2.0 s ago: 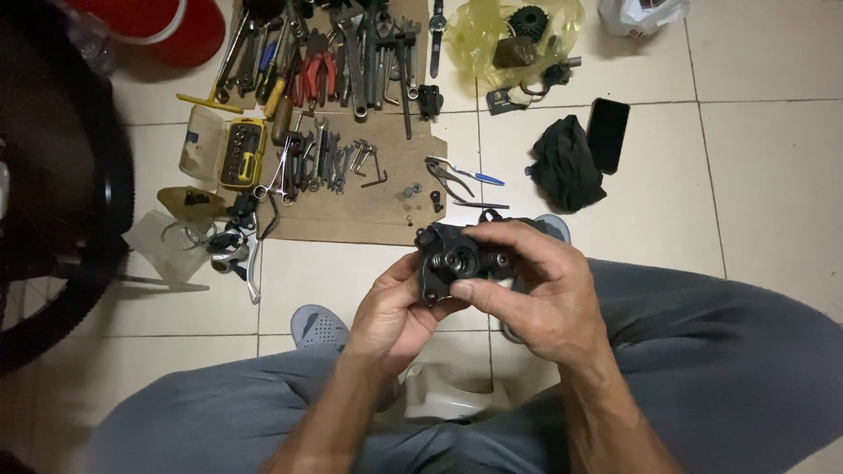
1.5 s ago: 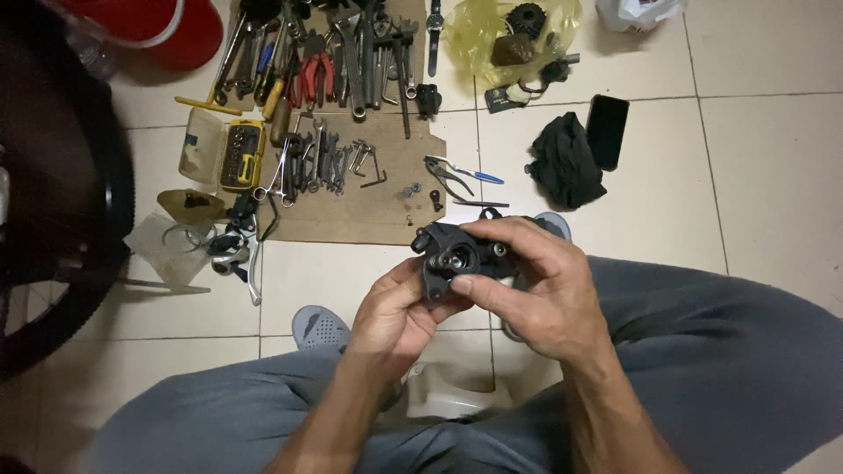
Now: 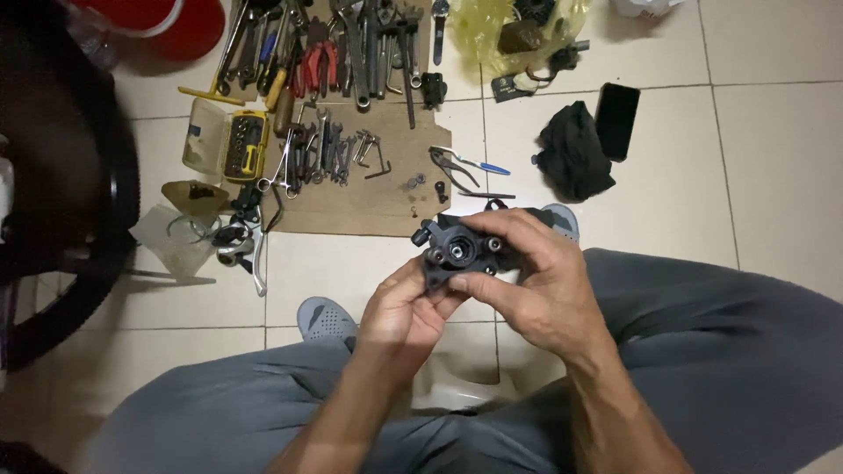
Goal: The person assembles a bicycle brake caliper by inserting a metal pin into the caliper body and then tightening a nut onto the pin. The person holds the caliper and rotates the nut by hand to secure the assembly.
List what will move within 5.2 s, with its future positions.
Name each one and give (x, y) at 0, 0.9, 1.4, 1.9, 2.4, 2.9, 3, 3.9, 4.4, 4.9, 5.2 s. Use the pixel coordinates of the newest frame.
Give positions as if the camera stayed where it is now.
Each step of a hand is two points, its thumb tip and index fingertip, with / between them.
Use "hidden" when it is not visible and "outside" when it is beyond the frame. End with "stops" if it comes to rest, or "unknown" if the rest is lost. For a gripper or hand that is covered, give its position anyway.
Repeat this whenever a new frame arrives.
right hand: (452, 278)/(462, 223) (455, 278)/(461, 224) (452, 282)/(459, 224) (454, 281)/(463, 225) (453, 280)/(463, 225) (451, 282)/(467, 226) (451, 279)/(467, 224) (472, 263)/(459, 221) (480, 252)/(473, 228) stops

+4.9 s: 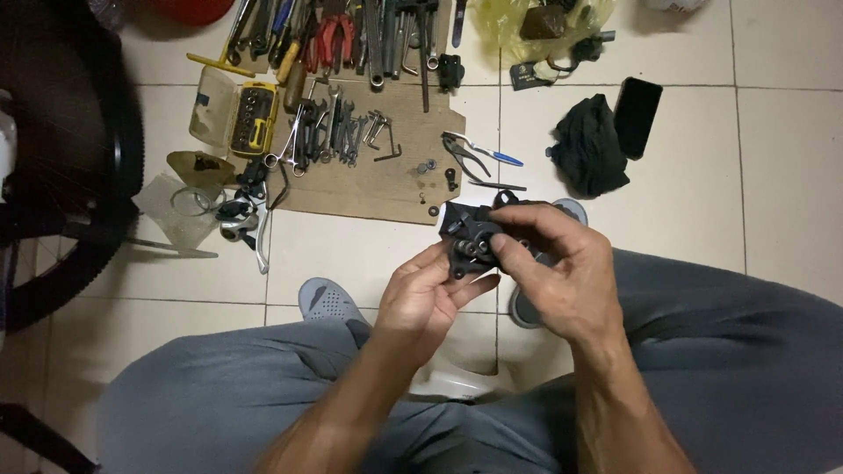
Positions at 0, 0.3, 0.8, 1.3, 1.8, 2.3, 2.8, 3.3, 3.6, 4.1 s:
left hand: (457, 250)/(469, 241) (459, 249)/(471, 238) (456, 245)/(471, 240) (451, 239)/(467, 237) (448, 239)/(458, 235) (448, 235)/(466, 234) stops
right hand: (498, 239)/(493, 214) (502, 238)/(494, 215) (503, 233)/(499, 213) (495, 240)/(497, 215) (479, 279)/(482, 214) (486, 269)/(486, 216) stops

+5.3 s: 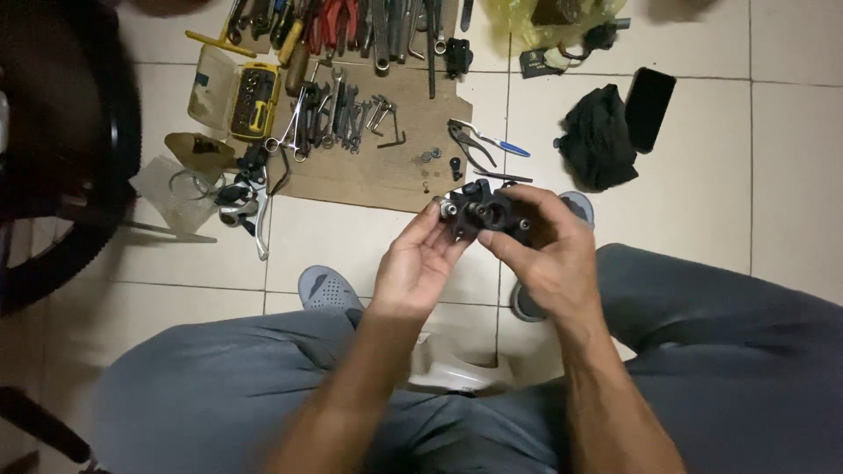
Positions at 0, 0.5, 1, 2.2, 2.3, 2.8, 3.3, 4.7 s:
black brake caliper body: (490, 215) (474, 216) (475, 211) (510, 230) (493, 244) (466, 276) (513, 184) (459, 215)
right hand: (479, 239)/(503, 190) (467, 241)/(485, 196) (471, 233)/(491, 207) (490, 226)/(501, 223) (480, 248)/(485, 243) (475, 282)/(472, 281) (504, 193)/(517, 185) (454, 228)/(470, 198)

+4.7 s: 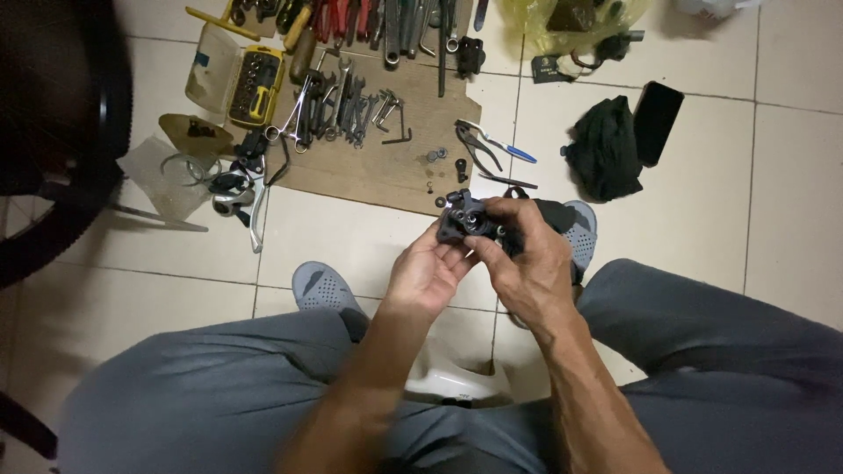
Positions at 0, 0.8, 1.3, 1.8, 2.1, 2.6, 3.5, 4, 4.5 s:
left hand: (449, 214)/(458, 218) (452, 219)/(461, 221) (449, 216)/(462, 221) (450, 223)/(460, 225) (453, 223)/(462, 220) (454, 225)/(463, 224) (451, 223)/(465, 229) (454, 225)/(465, 227) (457, 233)/(465, 228)
right hand: (471, 236)/(490, 207) (475, 238)/(492, 209) (473, 239)/(492, 215) (476, 240)/(494, 214) (476, 238)/(494, 210) (479, 240)/(495, 210) (487, 232)/(490, 230) (484, 232)/(488, 224) (482, 237)/(484, 230)

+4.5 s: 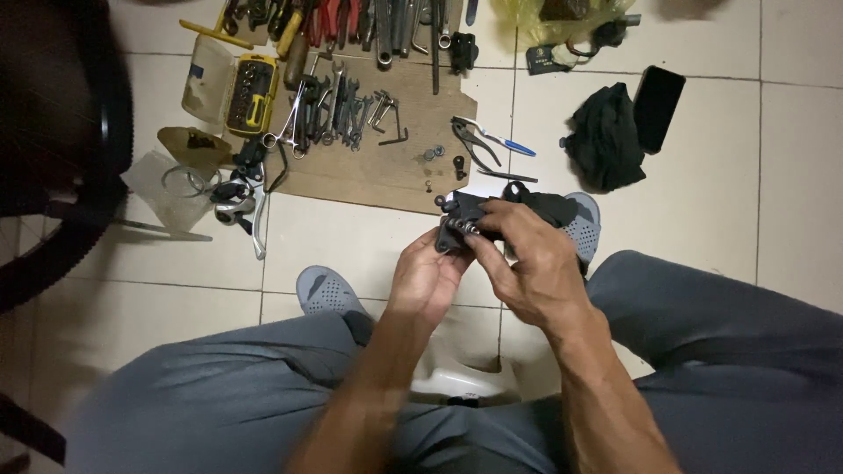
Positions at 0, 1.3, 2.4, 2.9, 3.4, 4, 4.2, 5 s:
silver metal pin: (468, 226) (471, 229) (469, 226) (455, 215) (459, 217) (473, 231) stops
small coil spring: (462, 226) (467, 228) (467, 226) (455, 213) (459, 216) (543, 228) (557, 231) (557, 245)
left hand: (453, 230)/(461, 225) (454, 229)/(461, 228) (457, 227)/(467, 222) (442, 220)/(447, 207) (445, 220)/(448, 208) (453, 225)/(460, 217) (457, 230)/(465, 224) (461, 234)/(471, 223)
right hand: (473, 234)/(475, 228) (475, 227)/(475, 224) (481, 226)/(482, 221) (488, 232)/(476, 212) (489, 239)/(489, 219) (534, 239)/(558, 217) (548, 246)/(566, 225) (550, 256)/(581, 209)

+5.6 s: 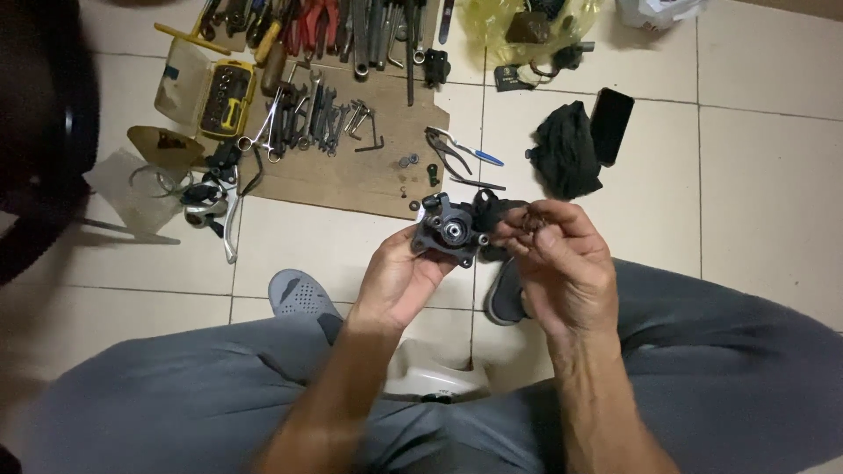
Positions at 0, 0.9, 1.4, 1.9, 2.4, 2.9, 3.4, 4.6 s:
black brake caliper body: (448, 232) (452, 241) (457, 242) (461, 240) (459, 243) (462, 245) (454, 251) (453, 260)
silver metal pin: (454, 229) (467, 240) (469, 242) (470, 240) (472, 241) (475, 242) (466, 249) (459, 260)
small coil spring: (535, 222) (462, 237) (467, 238) (509, 228) (473, 238) (478, 239) (475, 242) (479, 252)
left hand: (436, 228)/(446, 217) (445, 231)/(456, 226) (443, 226)/(457, 223) (442, 224)/(458, 222) (444, 226)/(459, 224) (445, 230)/(460, 228) (443, 235)/(457, 233) (446, 249)/(457, 249)
right hand: (536, 233)/(537, 203) (460, 252)/(475, 231) (481, 244)/(480, 231) (516, 222)/(509, 215) (498, 235)/(496, 224) (500, 232)/(494, 225) (488, 236)/(482, 236) (492, 253)/(486, 249)

